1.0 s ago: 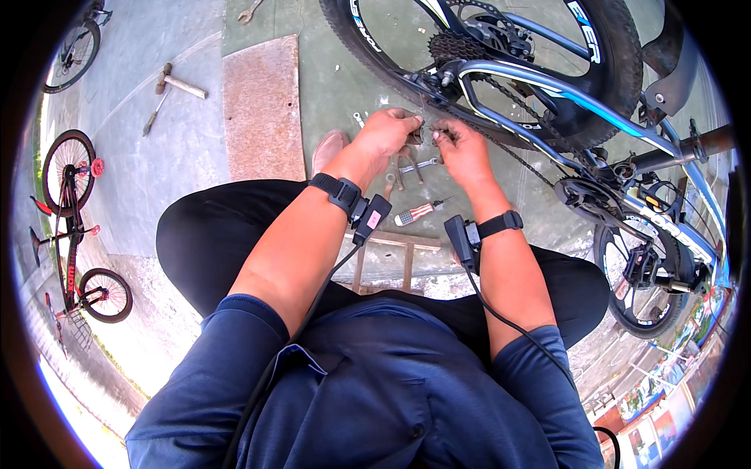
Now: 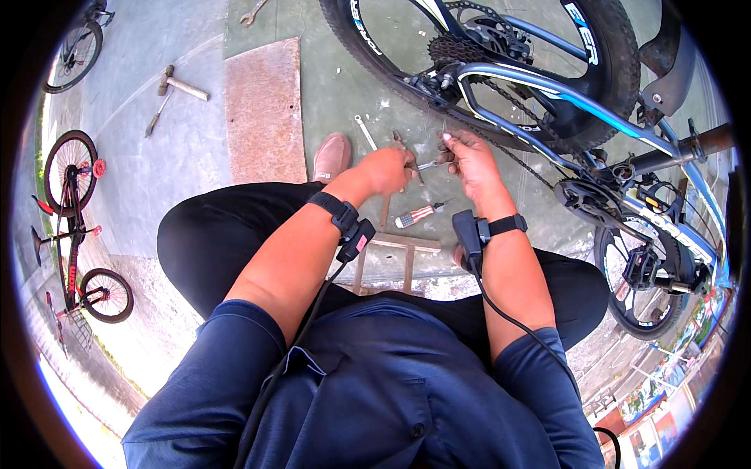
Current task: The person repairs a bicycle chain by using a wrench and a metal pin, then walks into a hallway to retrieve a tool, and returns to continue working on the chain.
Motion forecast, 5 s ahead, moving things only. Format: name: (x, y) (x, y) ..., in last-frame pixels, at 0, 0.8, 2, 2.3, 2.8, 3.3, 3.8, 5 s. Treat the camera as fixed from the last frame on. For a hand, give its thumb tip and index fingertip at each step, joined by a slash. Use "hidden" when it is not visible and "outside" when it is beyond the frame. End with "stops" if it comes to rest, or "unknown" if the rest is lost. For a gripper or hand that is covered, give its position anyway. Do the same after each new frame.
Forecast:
short black cable housing: (447, 154) (456, 157) (440, 190) (471, 202) (421, 201) (443, 205) hidden hidden
thin steel gear cable: (442, 127) (450, 131) (431, 221) (415, 208) (415, 208) (415, 208) hidden hidden
left hand: (414, 175)/(407, 171) (379, 172)/(374, 170) (382, 191)/(377, 180) (398, 168)/(388, 157) (400, 145)/(393, 139) (396, 141)/(390, 131) (373, 116)/(372, 107) unknown
right hand: (443, 138)/(440, 136) (456, 140)/(455, 133) (443, 177)/(436, 176) (464, 192)/(460, 188) (423, 207)/(419, 196) (445, 207)/(451, 184) (552, 259)/(556, 232) (703, 264)/(700, 252)

